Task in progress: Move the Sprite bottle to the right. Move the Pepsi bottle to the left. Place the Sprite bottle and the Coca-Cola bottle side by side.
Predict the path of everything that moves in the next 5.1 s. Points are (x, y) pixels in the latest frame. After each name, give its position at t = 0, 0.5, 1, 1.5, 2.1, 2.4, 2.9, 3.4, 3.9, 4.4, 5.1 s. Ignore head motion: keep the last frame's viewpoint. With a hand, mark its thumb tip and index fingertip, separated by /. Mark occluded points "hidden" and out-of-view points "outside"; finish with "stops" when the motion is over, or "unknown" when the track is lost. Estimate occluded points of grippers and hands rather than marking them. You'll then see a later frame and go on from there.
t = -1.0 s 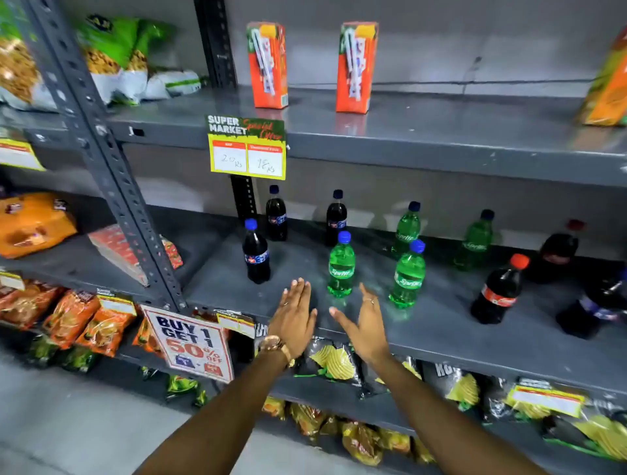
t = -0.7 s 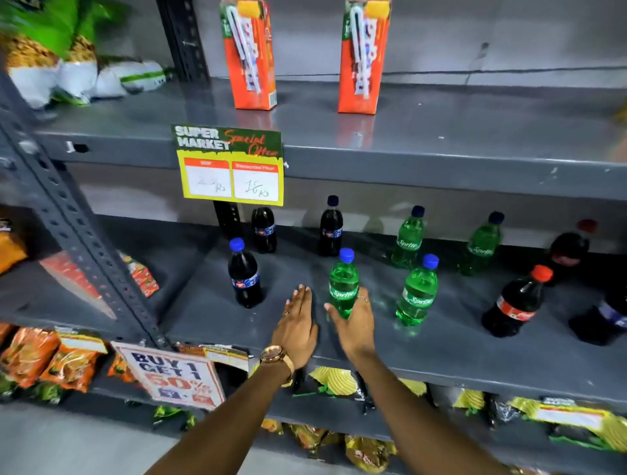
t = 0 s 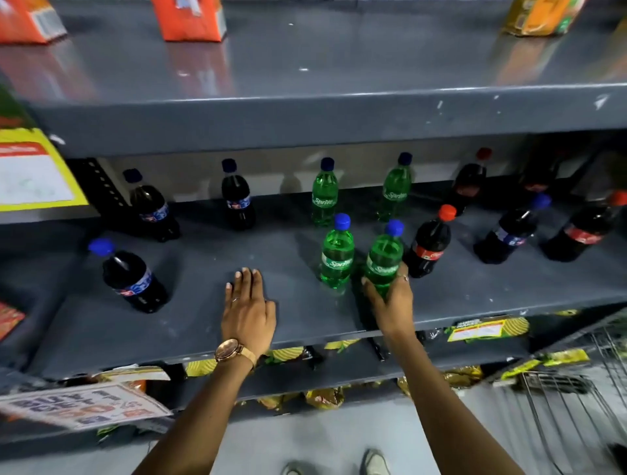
green Sprite bottle: (384, 259) (380, 249) (380, 249) (380, 249) (380, 249) (380, 249) (380, 249) (380, 249) (423, 247) (431, 245) (427, 243)
Pepsi bottle with blue cap: (510, 231) (510, 231) (507, 250) (355, 293) (251, 270) stops
Coca-Cola bottle with red cap: (429, 243) (429, 243) (429, 243) (429, 243) (429, 243) (429, 243) (429, 243) (431, 244) (510, 243) (521, 235) (515, 234)
left hand: (265, 298)/(251, 269) (265, 296)/(252, 273) (272, 291)/(253, 274) (259, 296)/(241, 274) (235, 304)/(216, 277) (235, 305)/(214, 277) (232, 311)/(218, 287) (406, 288)/(369, 273) (435, 266)/(400, 271) (447, 263)/(406, 263) (442, 262)/(401, 266)
right hand: (365, 280)/(383, 261) (473, 269)/(482, 270) (475, 263)/(494, 261) (333, 325)/(358, 309) (241, 311)/(258, 281) (242, 303)/(258, 277) (266, 309)/(284, 279) (404, 270)/(431, 252) (475, 266)/(488, 256) (491, 263)/(500, 243) (488, 260)/(497, 247)

